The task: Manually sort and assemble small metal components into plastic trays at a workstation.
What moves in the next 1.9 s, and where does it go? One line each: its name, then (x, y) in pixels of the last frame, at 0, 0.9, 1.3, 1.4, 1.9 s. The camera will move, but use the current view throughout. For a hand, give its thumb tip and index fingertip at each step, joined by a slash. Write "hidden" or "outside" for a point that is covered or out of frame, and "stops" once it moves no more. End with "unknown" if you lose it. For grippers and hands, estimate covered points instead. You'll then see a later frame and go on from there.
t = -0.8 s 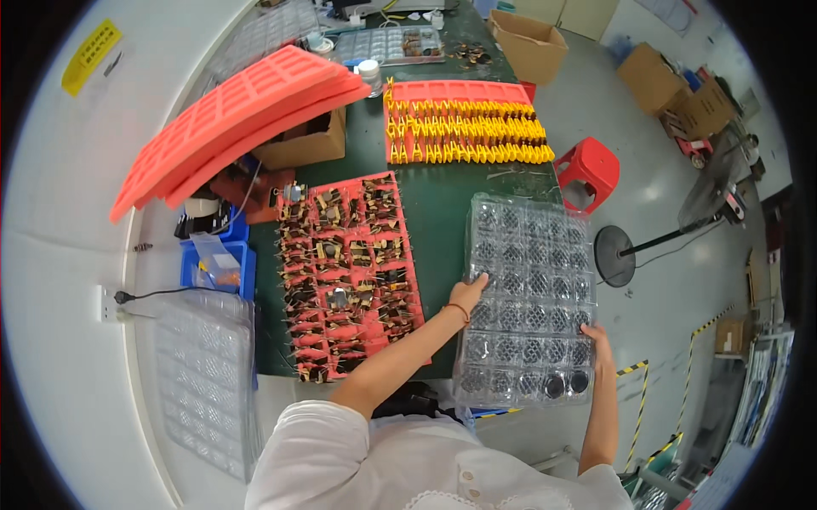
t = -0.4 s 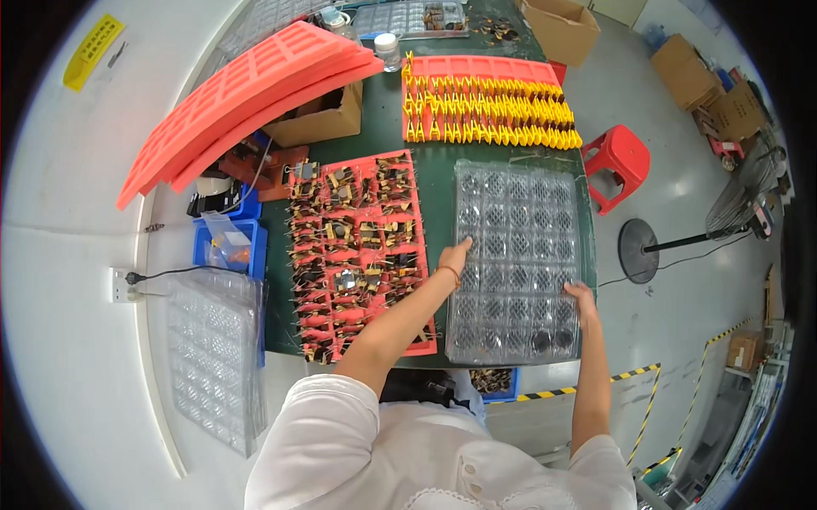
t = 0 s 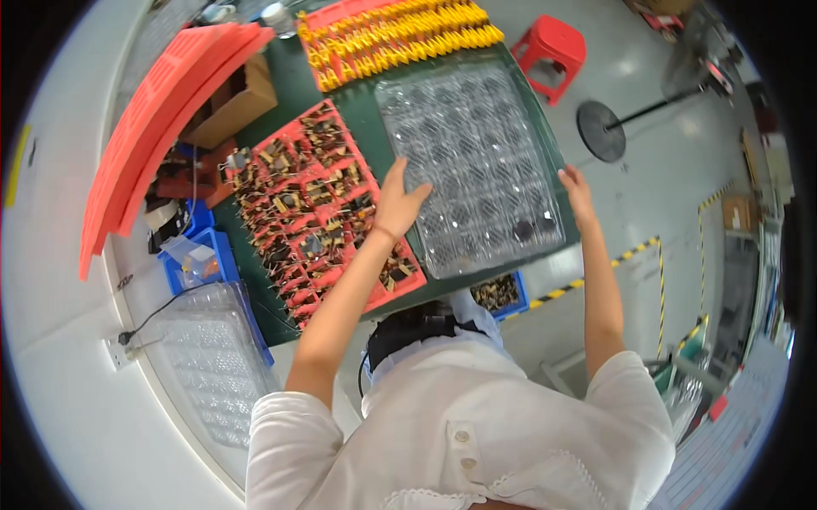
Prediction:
bunch of small clipped metal components: (398, 270) (398, 270) (405, 267) (410, 273) (472, 342)
left hand: (420, 182)/(408, 164) (404, 271)/(396, 265) (403, 268)/(397, 265) (409, 274)/(402, 270) (461, 331)/(457, 322)
right hand: (561, 175)/(566, 170) (452, 320)/(457, 306) (463, 314)/(466, 302) (463, 311)/(465, 299) (494, 279)/(485, 298)

